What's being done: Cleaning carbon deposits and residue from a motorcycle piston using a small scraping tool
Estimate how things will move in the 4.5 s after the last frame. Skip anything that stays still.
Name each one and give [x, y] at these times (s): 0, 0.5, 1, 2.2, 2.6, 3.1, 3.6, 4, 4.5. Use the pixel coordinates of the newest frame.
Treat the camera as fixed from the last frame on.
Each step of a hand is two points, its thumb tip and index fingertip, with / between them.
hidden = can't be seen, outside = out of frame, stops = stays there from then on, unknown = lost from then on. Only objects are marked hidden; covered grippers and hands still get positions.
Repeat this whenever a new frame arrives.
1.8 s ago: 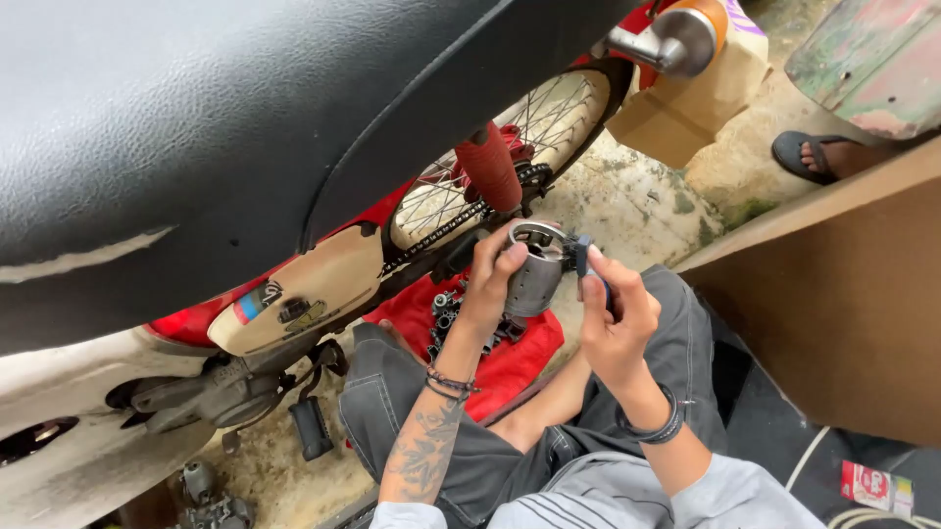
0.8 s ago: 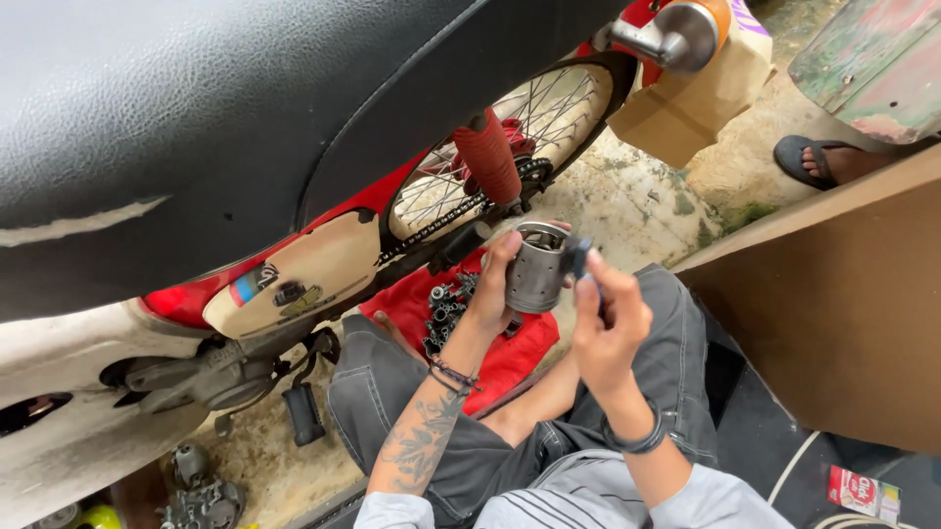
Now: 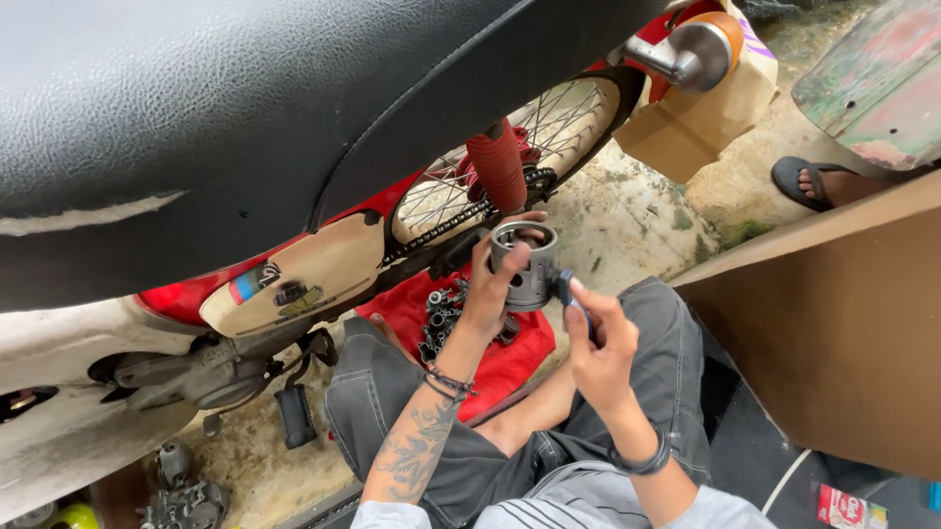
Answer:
silver metal piston: [525, 266] [531, 264] [532, 260] [537, 263] [534, 271] [531, 268] [533, 249] [557, 251] [546, 287]
small blue brush: [576, 303] [583, 302] [574, 313] [578, 320] [588, 325] [608, 322] [621, 313] [608, 291] [604, 328]
left hand: [530, 241]/[543, 214] [530, 242]/[540, 226] [548, 253]/[524, 220] [549, 257]/[525, 224] [507, 234]/[544, 230] [501, 219]/[543, 231] [499, 214]/[552, 225] [541, 207]/[564, 219] [538, 258]/[539, 251]
right hand: [576, 308]/[573, 288] [582, 306]/[581, 285] [571, 314]/[562, 298] [577, 316]/[568, 300] [591, 330]/[591, 302] [605, 326]/[615, 300] [634, 313]/[625, 292] [610, 298]/[618, 268] [599, 328]/[596, 306]

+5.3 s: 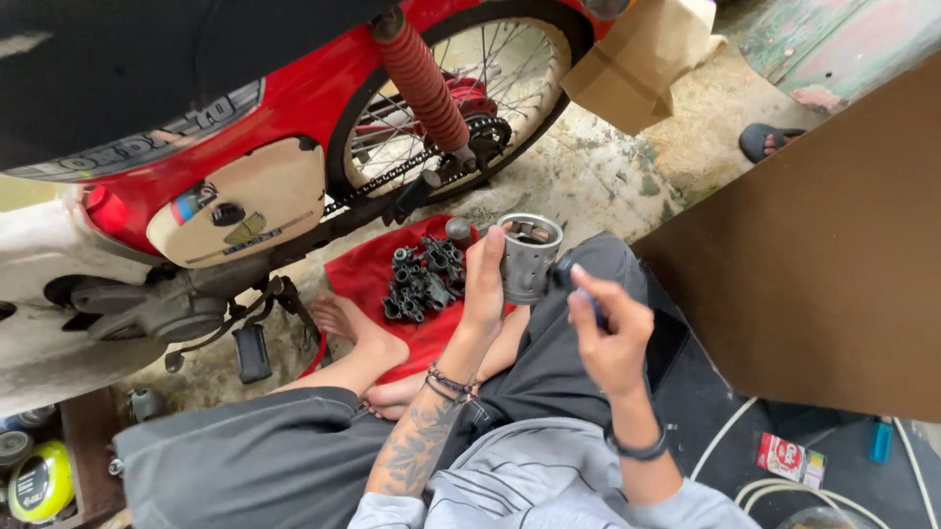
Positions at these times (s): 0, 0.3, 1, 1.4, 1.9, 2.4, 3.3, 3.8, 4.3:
silver metal piston: [528, 259] [521, 264] [545, 258] [486, 251] [494, 255] [477, 250] [459, 264] stops
small blue brush: [581, 294] [575, 294] [597, 289] [554, 268] [552, 282] [534, 272] [536, 255] [532, 274] [541, 268]
left hand: [497, 222]/[536, 233] [490, 230]/[527, 229] [526, 219]/[548, 221] [443, 223]/[504, 220] [500, 256]/[487, 222] [473, 251]/[474, 219] [445, 259]/[447, 221] [431, 261]/[462, 234] [437, 264]/[468, 236]
right hand: [577, 293]/[574, 272] [573, 294]/[570, 273] [593, 288]/[589, 267] [545, 268]/[556, 234] [536, 283]/[545, 273] [490, 314]/[513, 286] [495, 293]/[525, 266] [498, 321]/[520, 282] [508, 302]/[533, 273]

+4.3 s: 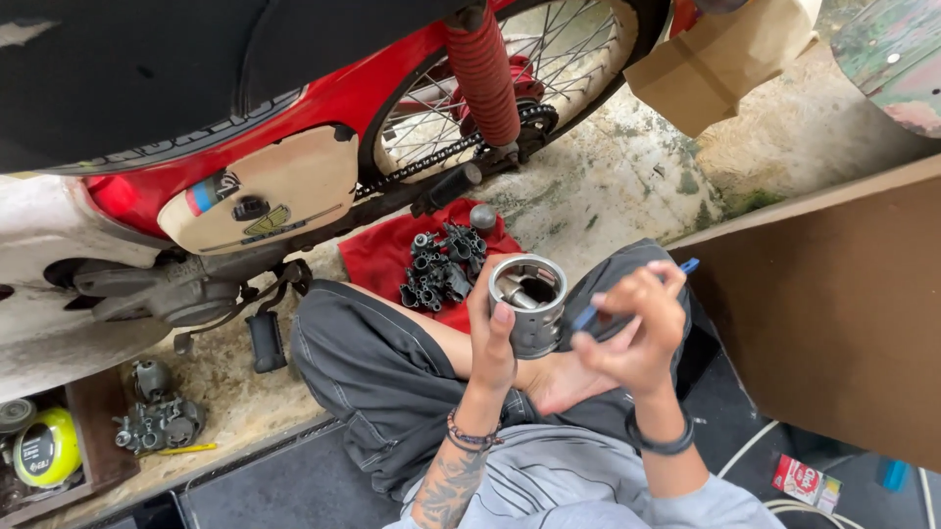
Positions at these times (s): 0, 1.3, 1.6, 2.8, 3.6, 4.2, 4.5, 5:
silver metal piston: [528, 303] [547, 311] [551, 310] [530, 294] [545, 299] [536, 300] [549, 306] [562, 314]
small blue brush: [609, 304] [621, 319] [622, 330] [589, 350] [601, 336] [591, 336] [593, 360] [640, 324]
left hand: [501, 300]/[530, 262] [538, 330]/[548, 274] [546, 335]/[550, 274] [509, 289]/[516, 249] [539, 301]/[546, 253] [522, 290]/[541, 255] [534, 284]/[555, 256] [548, 291]/[570, 262]
right hand: [569, 340]/[596, 306] [610, 332]/[604, 323] [572, 363]/[604, 334] [571, 353]/[582, 341] [600, 322]/[598, 327] [591, 336]/[596, 345] [573, 357]/[579, 347] [608, 326]/[620, 316]

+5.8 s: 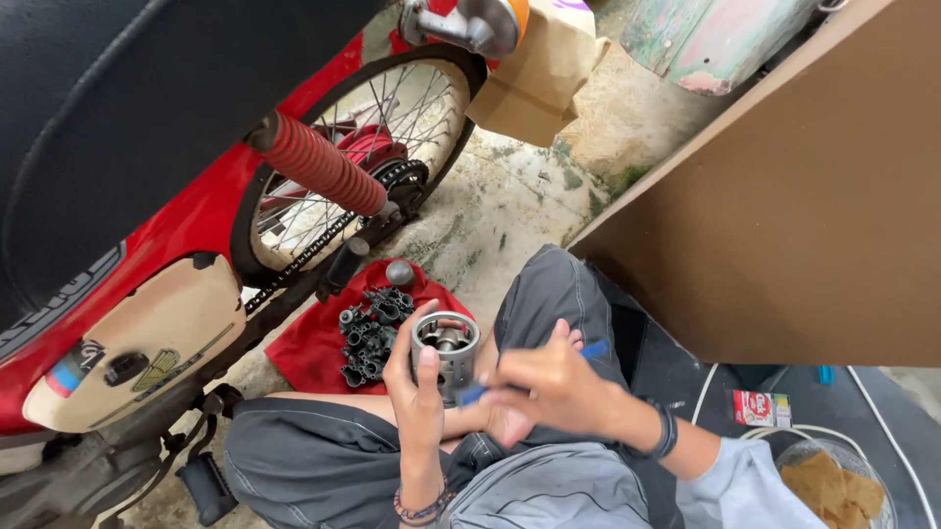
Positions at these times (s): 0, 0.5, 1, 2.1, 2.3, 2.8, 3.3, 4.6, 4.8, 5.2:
silver metal piston: [445, 356] [453, 364] [443, 366] [455, 380] [441, 368] [445, 371] [442, 375] [450, 377] [453, 368] [445, 366]
small blue brush: [512, 379] [520, 368] [513, 385] [527, 379] [506, 385] [511, 366] [513, 354] [515, 386] [523, 366] [518, 361]
left hand: [428, 343]/[435, 306] [417, 347]/[454, 313] [402, 346]/[449, 314] [418, 363]/[473, 330] [405, 354]/[452, 321] [406, 357]/[452, 323] [395, 363]/[450, 322] [440, 397]/[464, 330] [411, 376]/[453, 320] [439, 395]/[438, 314]
right hand: [485, 398]/[499, 387] [501, 381]/[502, 363] [490, 409]/[494, 388] [515, 384]/[510, 368] [490, 398]/[491, 376] [500, 375]/[495, 357] [494, 378]/[492, 359] [471, 454]/[501, 398] [495, 447]/[504, 372] [484, 431]/[501, 367]

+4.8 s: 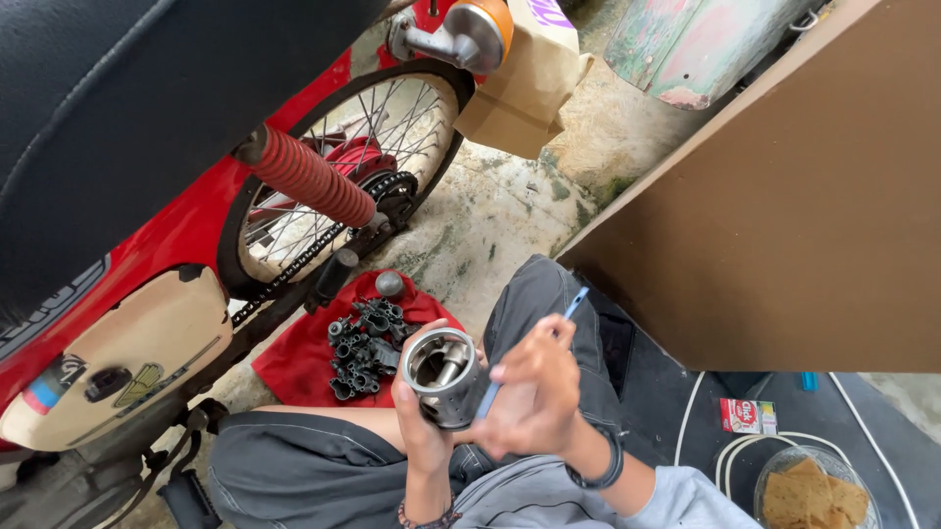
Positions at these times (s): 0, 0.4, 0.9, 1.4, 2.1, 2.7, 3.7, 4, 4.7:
small blue brush: [515, 373] [510, 368] [498, 387] [515, 367] [517, 365] [523, 363] [522, 330] [519, 343] [519, 356]
left hand: [403, 385]/[445, 329] [432, 404]/[430, 323] [431, 406]/[430, 336] [416, 392]/[435, 322] [395, 397]/[436, 328] [404, 400]/[447, 328] [435, 409]/[423, 320] [432, 422]/[425, 331] [461, 434]/[418, 355]
right hand: [488, 454]/[496, 379] [476, 439]/[493, 375] [458, 455]/[483, 400] [461, 450]/[497, 374] [477, 427]/[503, 378] [489, 431]/[511, 373] [489, 380]/[508, 342] [480, 416]/[502, 362] [486, 406]/[507, 364]

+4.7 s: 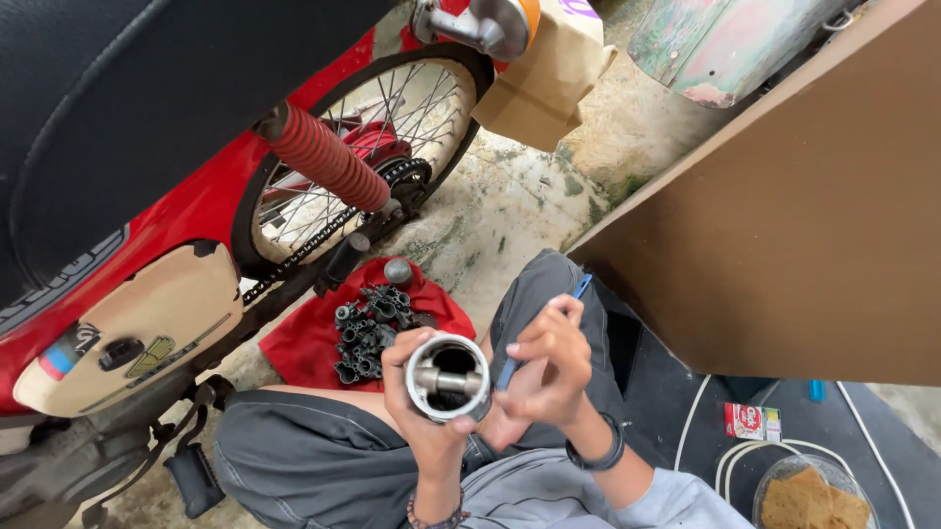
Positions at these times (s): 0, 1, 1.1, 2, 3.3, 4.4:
silver metal piston: [448, 379] [448, 375] [449, 375] [437, 368] [443, 359] [453, 366]
small blue brush: [529, 348] [530, 351] [523, 365] [511, 383] [516, 353] [526, 359]
left hand: [469, 422]/[428, 342] [447, 406]/[449, 326] [444, 406]/[451, 326] [433, 394]/[424, 319] [415, 364]/[424, 311] [462, 394]/[436, 318]
right hand: [494, 396]/[516, 356] [496, 400]/[515, 360] [484, 444]/[507, 375] [474, 448]/[497, 395] [487, 405]/[501, 363] [506, 412]/[513, 364]

